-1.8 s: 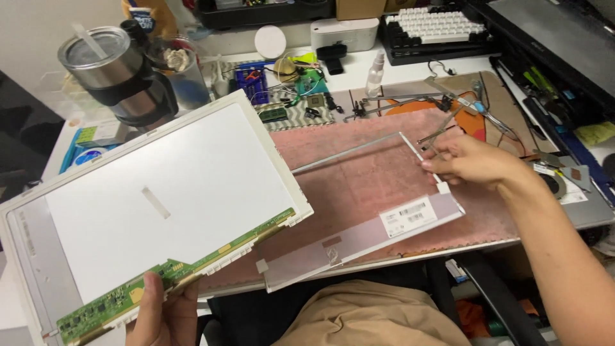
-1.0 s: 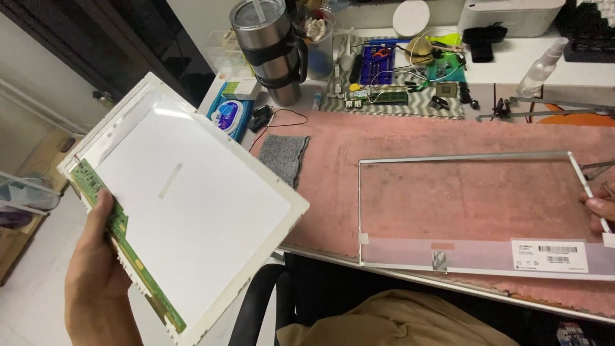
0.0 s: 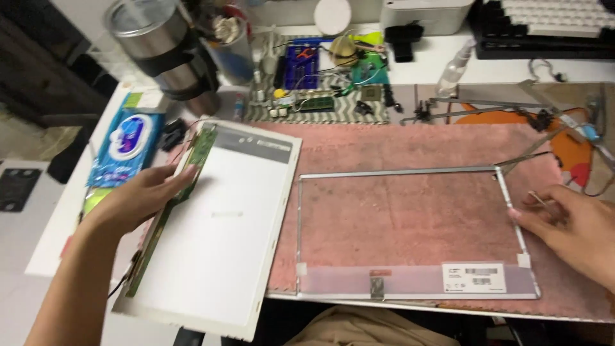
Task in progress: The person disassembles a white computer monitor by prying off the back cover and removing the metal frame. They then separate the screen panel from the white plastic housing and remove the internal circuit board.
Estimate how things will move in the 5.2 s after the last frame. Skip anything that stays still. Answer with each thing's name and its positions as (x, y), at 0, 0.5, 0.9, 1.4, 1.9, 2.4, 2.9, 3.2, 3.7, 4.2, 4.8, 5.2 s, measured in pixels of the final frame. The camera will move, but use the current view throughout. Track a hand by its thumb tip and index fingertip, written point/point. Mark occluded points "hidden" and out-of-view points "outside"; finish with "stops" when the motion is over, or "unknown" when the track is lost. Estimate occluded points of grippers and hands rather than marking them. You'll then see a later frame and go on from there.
white-backed LCD panel with green circuit board: (216, 226) (229, 215) (224, 219) stops
small silver precision screwdriver: (540, 202) (394, 156) (403, 165) stops
small black brush: (388, 95) (388, 95) (388, 95) (388, 89) (357, 151) (312, 179) (322, 177) (329, 177) (347, 179) (347, 179) (411, 176) (433, 174)
left hand: (193, 170)/(178, 173) (198, 179)/(184, 181) (267, 259)/(262, 233) (313, 307)/(296, 286) (313, 310)/(302, 253) (309, 241)/(305, 217) (304, 240)/(304, 211) (307, 244)/(308, 216) (305, 247)/(309, 219) (305, 244)/(308, 217) (306, 247)/(309, 218) (302, 249)/(308, 216)
right hand: (510, 213)/(527, 206) (390, 160)/(385, 153) (387, 98)/(376, 78) (385, 91)/(384, 78) (356, 154)/(345, 142) (312, 180)/(307, 176) (325, 173)/(320, 180) (341, 167)/(343, 179) (355, 169)/(360, 183) (366, 168)/(354, 179) (414, 171)/(406, 173) (435, 169)/(426, 169)

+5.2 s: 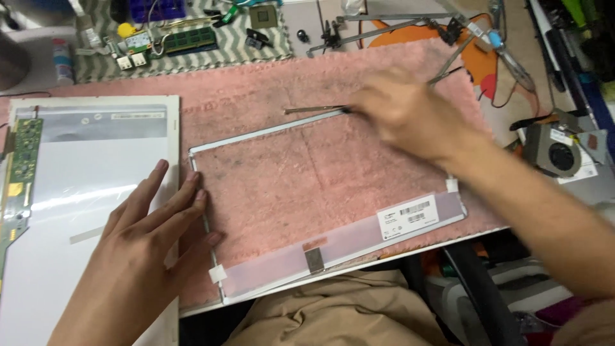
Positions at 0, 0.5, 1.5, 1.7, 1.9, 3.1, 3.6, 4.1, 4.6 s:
small black brush: (350, 110) (338, 107) (443, 99) (430, 96) (431, 96) hidden (419, 13) (430, 98) (437, 123)
gray display ribbon cable: (452, 60) (452, 60) (452, 60) (452, 60) (452, 60) (446, 83) (435, 59) stops
left hand: (209, 243)/(207, 199) (211, 241)/(210, 197) (211, 231)/(211, 167) (272, 231)/(276, 168) (326, 163)/(348, 142) (326, 113)/(342, 105) (343, 114)/(343, 103) (377, 131)/(385, 125) (433, 206)/(406, 128)
right hand: (351, 103)/(340, 105) (354, 119)/(345, 119) (450, 96)/(438, 92) (437, 99)/(428, 91) (439, 95)/(429, 89) (441, 97)/(442, 93) (418, 35)/(416, 30) (429, 102)/(424, 96) (434, 127)/(435, 125)

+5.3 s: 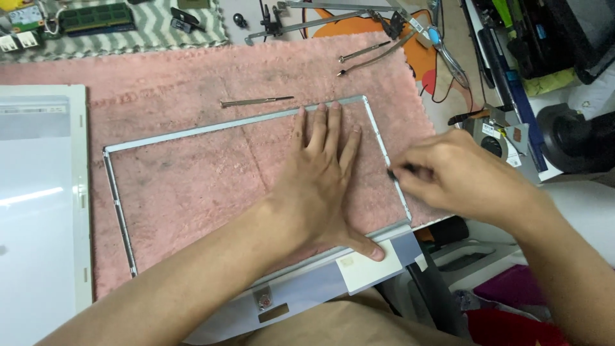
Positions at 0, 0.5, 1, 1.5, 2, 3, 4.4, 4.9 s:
small black brush: (402, 172) (413, 212) (412, 217) (397, 223) (405, 225) (363, 236) (295, 262) (267, 272)
left hand: (380, 266)/(360, 124) (378, 261)/(360, 130) (373, 254)/(365, 177) (350, 286)/(359, 253) (345, 280)/(352, 255) (337, 305)/(340, 264) (324, 321)/(331, 273) (323, 324)/(332, 282)
right hand: (398, 173)/(391, 170) (413, 215)/(407, 207) (426, 218)/(410, 216) (410, 214)/(392, 222) (410, 218)/(391, 223) (369, 227)/(352, 230) (312, 263)/(289, 256) (285, 270)/(267, 265)

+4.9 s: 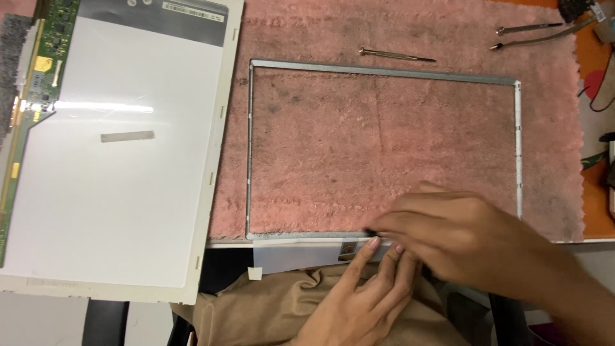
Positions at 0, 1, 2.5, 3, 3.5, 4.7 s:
thin metal screen frame with label strip: (384, 156) (384, 156) (384, 156) (384, 156) (384, 156) (396, 172)
small black brush: (371, 232) (324, 223) (274, 213) (280, 119) (328, 47) (547, 126)
right hand: (393, 236)/(371, 225) (309, 241)/(284, 225) (236, 230)/(213, 217) (240, 114)/(233, 103) (286, 16)/(285, 2) (548, 215)/(532, 208)

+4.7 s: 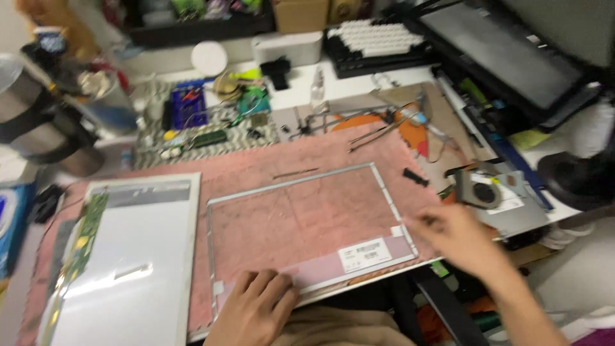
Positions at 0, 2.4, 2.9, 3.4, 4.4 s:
white-backed LCD panel with green circuit board: (125, 269) (125, 269) (125, 269) (125, 269) (140, 284)
thin metal screen frame with label strip: (306, 231) (497, 42) hidden hidden hidden
small silver precision screwdriver: (294, 173) (294, 173) (294, 173) (294, 171) (112, 217)
right hand: (405, 225)/(402, 225) (569, 46)/(607, 35) (348, 149)/(343, 145) (301, 174)/(291, 169) (101, 223)/(95, 220)

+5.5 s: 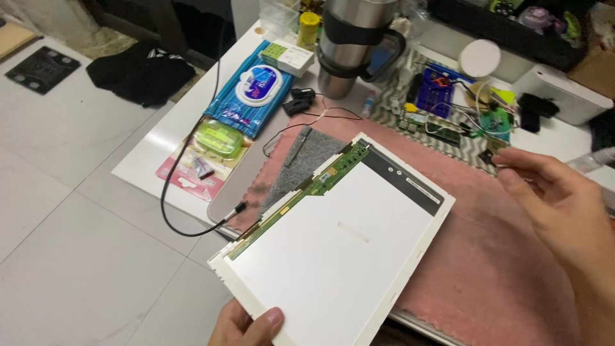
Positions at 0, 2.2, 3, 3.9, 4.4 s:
white-backed LCD panel with green circuit board: (336, 240) (435, 232) (485, 231) (480, 236) (494, 245)
left hand: (282, 311)/(284, 286) (554, 144)/(576, 152) (426, 172)/(450, 191) (408, 177)/(414, 184) (395, 176)/(403, 188)
right hand: (498, 174)/(496, 153) outside/(558, 254) outside outside outside

